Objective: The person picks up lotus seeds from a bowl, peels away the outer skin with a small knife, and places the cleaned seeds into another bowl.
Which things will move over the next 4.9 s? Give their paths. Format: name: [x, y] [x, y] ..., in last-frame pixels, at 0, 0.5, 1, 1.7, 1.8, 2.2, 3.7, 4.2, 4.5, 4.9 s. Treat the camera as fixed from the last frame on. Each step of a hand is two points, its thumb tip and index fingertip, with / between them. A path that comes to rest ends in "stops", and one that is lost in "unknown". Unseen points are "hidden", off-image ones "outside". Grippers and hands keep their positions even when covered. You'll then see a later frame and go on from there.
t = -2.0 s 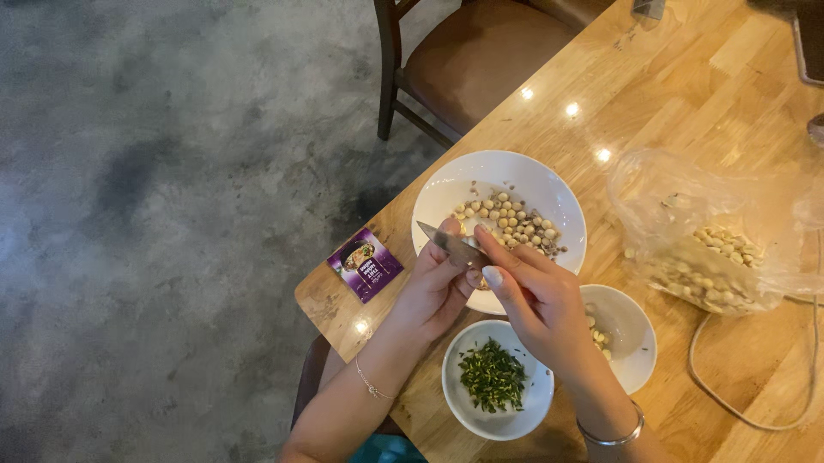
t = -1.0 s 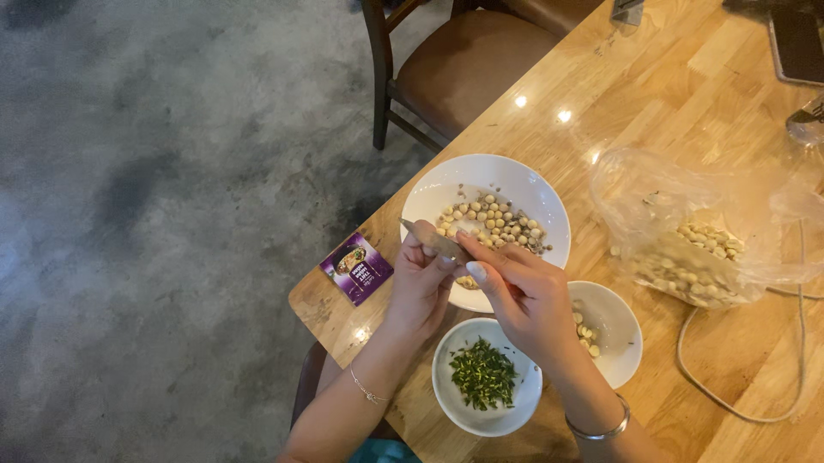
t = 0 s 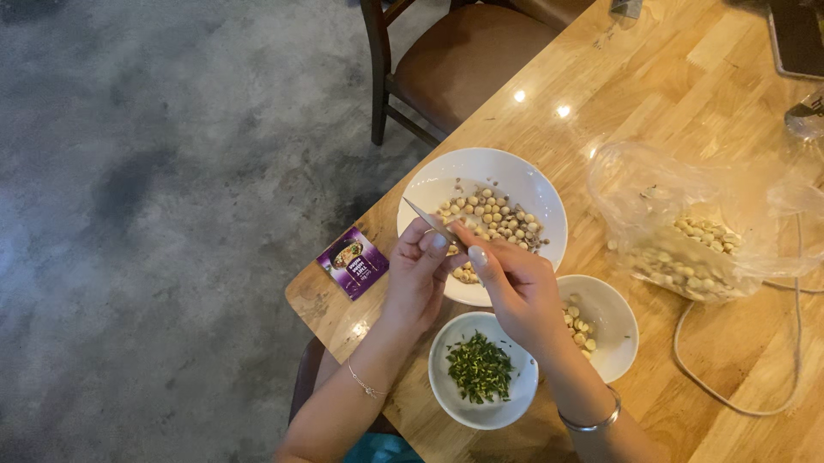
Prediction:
small paring knife: [449, 238] [452, 241] [485, 213] [501, 208] [497, 204] [476, 245] [441, 243] [442, 243] [430, 251] [430, 254]
pale lotus seed: [438, 233] [441, 229] [444, 226] [441, 233] [441, 234] [446, 239] [431, 234] [432, 236] [419, 241] [418, 245]
left hand: [440, 240]/[445, 235] [449, 240]/[458, 226] [438, 232]/[450, 218] [439, 240]/[444, 224] [441, 241]/[442, 225] [442, 244]/[445, 229] [427, 236]/[425, 229] [441, 246]/[430, 226] [423, 246]/[424, 255] [419, 248]/[421, 260]
right hand: [474, 253]/[458, 231] [473, 256]/[460, 225] [512, 237]/[497, 212] [519, 234]/[510, 200] [516, 235]/[506, 198] [493, 253]/[463, 251] [461, 261]/[438, 227] [461, 260]/[440, 228] [447, 266]/[434, 234] [448, 272]/[432, 241]

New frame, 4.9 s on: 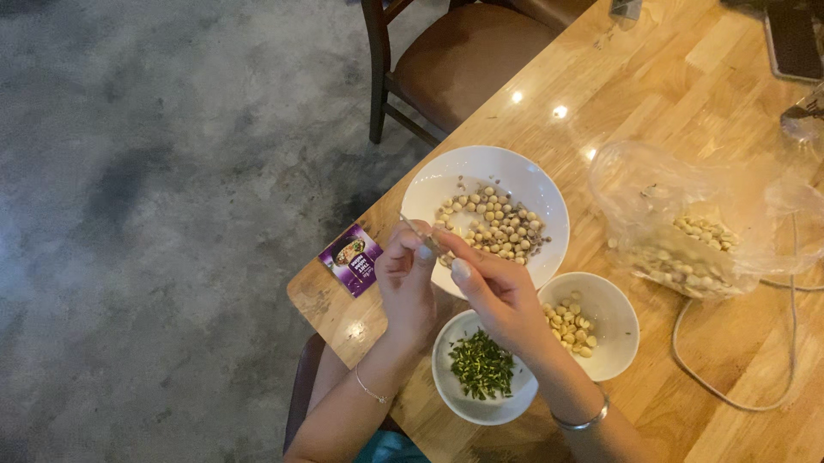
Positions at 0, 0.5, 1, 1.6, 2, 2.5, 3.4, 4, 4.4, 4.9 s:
small paring knife: [439, 250] [449, 240] [490, 245] [574, 278] [553, 267] [547, 267] [578, 274] [644, 259] [648, 251] [621, 247]
pale lotus seed: [427, 240] [437, 230] [450, 236] [470, 234] [478, 241] [487, 249] [496, 258] hidden hidden hidden
left hand: [428, 243]/[430, 255] [437, 236]/[443, 239] [447, 238]/[467, 231] [463, 237]/[483, 228] [472, 245]/[490, 235] [479, 249]/[495, 238] [488, 259]/[505, 250] [544, 384]/[563, 385] [561, 269]/[573, 251] [484, 207]/[506, 194]
right hand: [457, 267]/[441, 236] [470, 259]/[452, 230] [516, 265]/[487, 238] [604, 282]/[575, 269] [571, 274]/[543, 253] [570, 282]/[549, 263] [610, 289]/[578, 269] [680, 276]/[649, 252] [684, 268]/[654, 247] [648, 259]/[622, 237]

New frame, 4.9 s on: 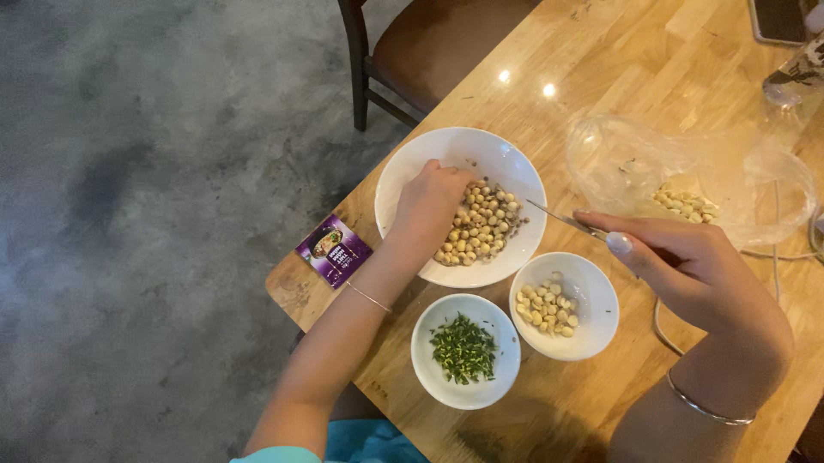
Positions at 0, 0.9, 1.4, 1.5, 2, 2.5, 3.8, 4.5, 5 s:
small paring knife: [586, 228] [478, 186] [463, 191] [459, 190] [487, 186] [477, 192] [490, 184] [475, 193] [479, 188]
left hand: [454, 193]/[475, 179] [452, 177]/[448, 156] [450, 182]/[452, 157] [451, 183]/[441, 167] [458, 184]/[428, 180] [460, 182]/[441, 175] [458, 186]/[434, 167] [458, 189]/[421, 186] [456, 190]/[426, 187]
right hand: [611, 238]/[587, 218] [495, 207]/[489, 168] [477, 213]/[475, 170] [476, 213]/[473, 171] [503, 204]/[482, 180] [489, 211]/[486, 169] [506, 204]/[493, 170] [487, 217]/[479, 181] [491, 207]/[479, 174]

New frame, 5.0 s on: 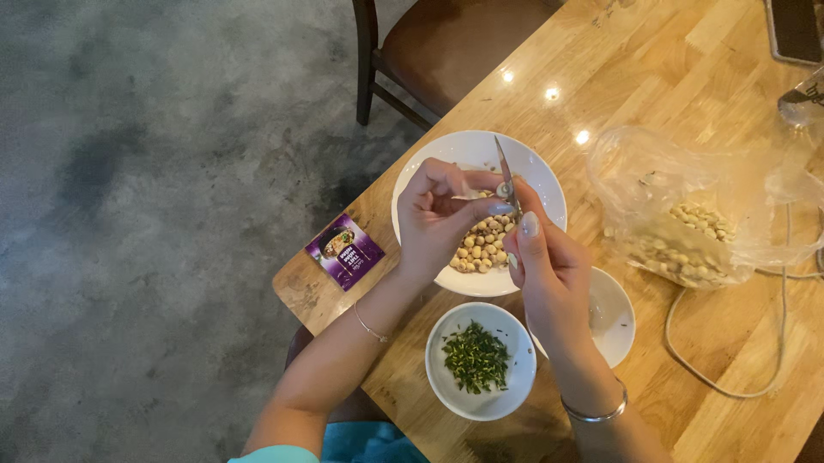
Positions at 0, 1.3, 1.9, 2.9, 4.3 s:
small paring knife: [515, 201] [503, 208] stops
pale lotus seed: [503, 190] [491, 197] [486, 197] [490, 199] [493, 199]
left hand: [489, 201]/[458, 197] [486, 207]/[446, 224] [488, 206]/[447, 197] [489, 207]/[451, 208] [487, 209]/[445, 219]
right hand: [529, 222]/[514, 186] [521, 233]/[506, 191] [512, 239]/[504, 195] [511, 242]/[502, 191] [514, 236]/[502, 190]

